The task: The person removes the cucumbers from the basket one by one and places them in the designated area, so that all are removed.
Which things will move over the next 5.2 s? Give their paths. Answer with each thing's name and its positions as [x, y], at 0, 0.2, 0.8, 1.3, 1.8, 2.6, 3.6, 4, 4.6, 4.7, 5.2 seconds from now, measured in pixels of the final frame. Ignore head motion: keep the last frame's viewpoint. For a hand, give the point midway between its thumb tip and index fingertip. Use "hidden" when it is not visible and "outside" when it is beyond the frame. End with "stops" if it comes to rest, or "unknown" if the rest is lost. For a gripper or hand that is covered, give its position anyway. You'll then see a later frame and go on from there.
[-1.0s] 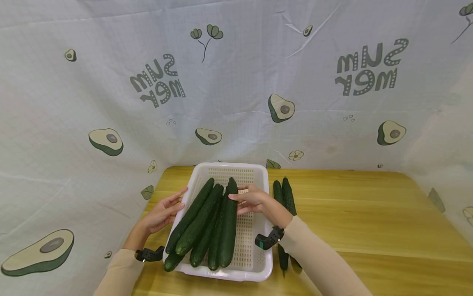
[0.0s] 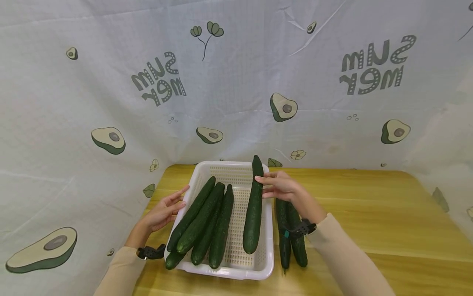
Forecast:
dark green cucumber: [254, 206] [262, 203] [281, 208] [294, 212] [304, 215] [306, 219] stops
right hand: [269, 178] [277, 176] [294, 178] [306, 183] [313, 188] [316, 195] [314, 198] [314, 198] [316, 199] stops

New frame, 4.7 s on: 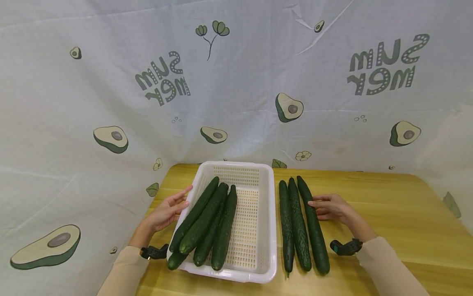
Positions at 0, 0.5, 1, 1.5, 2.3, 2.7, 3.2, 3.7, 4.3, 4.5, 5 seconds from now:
right hand: [322, 202] [323, 203] [326, 198] [318, 181] [282, 169] [265, 174] [250, 181] [242, 195] [243, 200] [242, 202] [239, 210]

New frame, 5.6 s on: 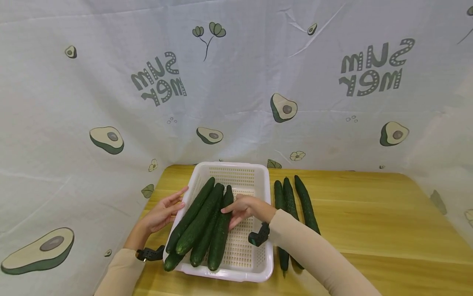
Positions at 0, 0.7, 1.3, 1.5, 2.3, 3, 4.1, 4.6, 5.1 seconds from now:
dark green cucumber: [222, 228] [225, 227] [228, 221] [230, 218] [249, 204] [264, 199] [291, 203] [302, 204] [313, 210]
right hand: [237, 207] [234, 210] [238, 202] [241, 197] [261, 181] [275, 177] [302, 179] [312, 182] [325, 185]

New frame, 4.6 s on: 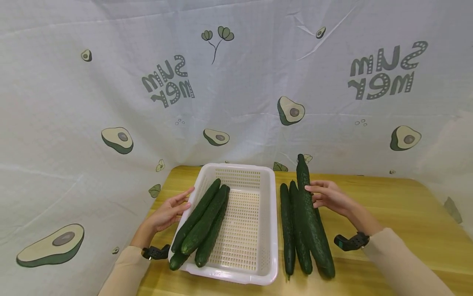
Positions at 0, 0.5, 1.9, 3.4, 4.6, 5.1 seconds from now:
dark green cucumber: [308, 208] [320, 215] [331, 223] [329, 225] stops
right hand: [318, 185] [332, 189] [342, 199] [339, 207] [343, 196] [330, 178]

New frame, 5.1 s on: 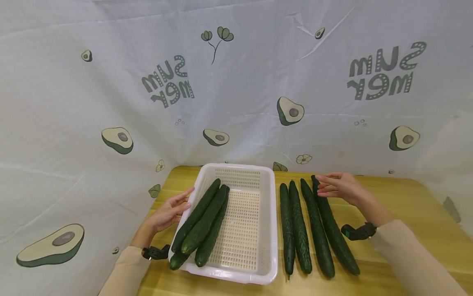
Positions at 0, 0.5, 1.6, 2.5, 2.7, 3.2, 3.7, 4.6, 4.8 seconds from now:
dark green cucumber: [206, 219] [206, 219] [206, 219] [206, 219] [206, 219] [207, 220] [207, 219] [220, 208] [224, 204]
right hand: [329, 178] [299, 169] [237, 187] [227, 197] [224, 200] [220, 203] [220, 204] [235, 186] [238, 183]

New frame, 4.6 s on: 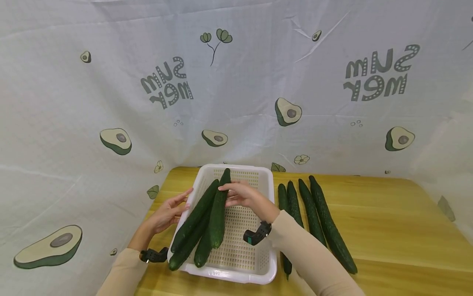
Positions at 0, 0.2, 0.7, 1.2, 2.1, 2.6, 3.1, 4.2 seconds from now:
dark green cucumber: [219, 208] [223, 204] [238, 198] [254, 194] [284, 193] [305, 197] [324, 203] [346, 218]
right hand: [234, 186] [237, 184] [253, 176] [272, 172] [301, 169] [321, 173] [338, 176] [356, 190]

